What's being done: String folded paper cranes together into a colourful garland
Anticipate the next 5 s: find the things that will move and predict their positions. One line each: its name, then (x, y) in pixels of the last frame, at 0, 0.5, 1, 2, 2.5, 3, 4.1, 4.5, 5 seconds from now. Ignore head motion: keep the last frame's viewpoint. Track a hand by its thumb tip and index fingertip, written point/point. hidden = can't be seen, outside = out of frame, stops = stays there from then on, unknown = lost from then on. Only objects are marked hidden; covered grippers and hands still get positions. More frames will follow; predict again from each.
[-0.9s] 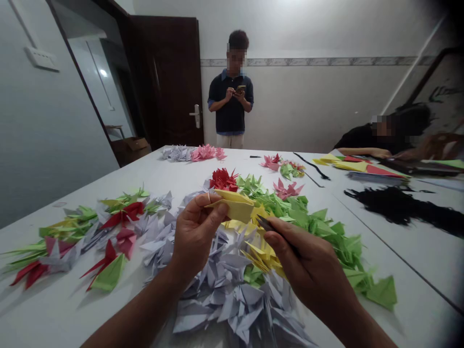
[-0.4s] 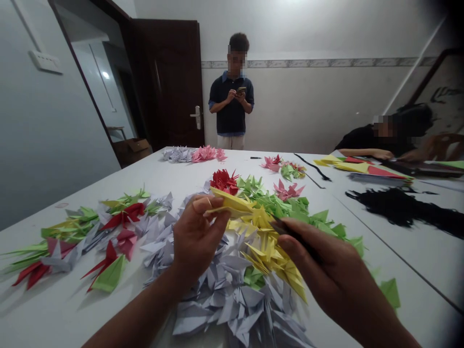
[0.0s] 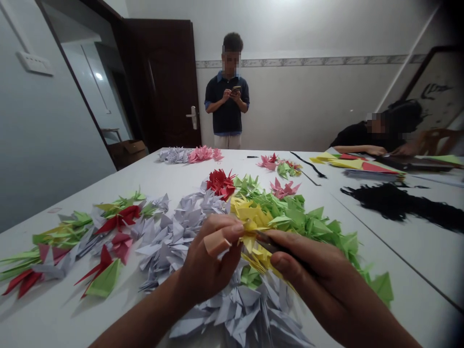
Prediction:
yellow paper crane: (248, 230) (256, 239) (261, 246) (266, 244) (264, 249) (258, 249) (253, 231) stops
slim black tool with metal tip: (276, 246) (284, 256) (299, 255) (308, 242) (305, 255) (300, 254) hidden hidden (283, 252)
left hand: (234, 244)/(247, 229) (244, 253)/(251, 260) (247, 258)/(258, 248) (259, 261)/(266, 241) (266, 290)/(260, 255) (247, 248)/(255, 243) (235, 237)/(243, 239) (236, 240)/(246, 243) (237, 240)/(249, 240)
right hand: (272, 253)/(267, 265) (271, 254)/(274, 273) (275, 251)/(272, 253) (276, 238)/(278, 240) (271, 252)/(272, 252) (270, 256)/(271, 246) (261, 244)/(262, 271) (259, 238)/(262, 266) (260, 237)/(270, 266)

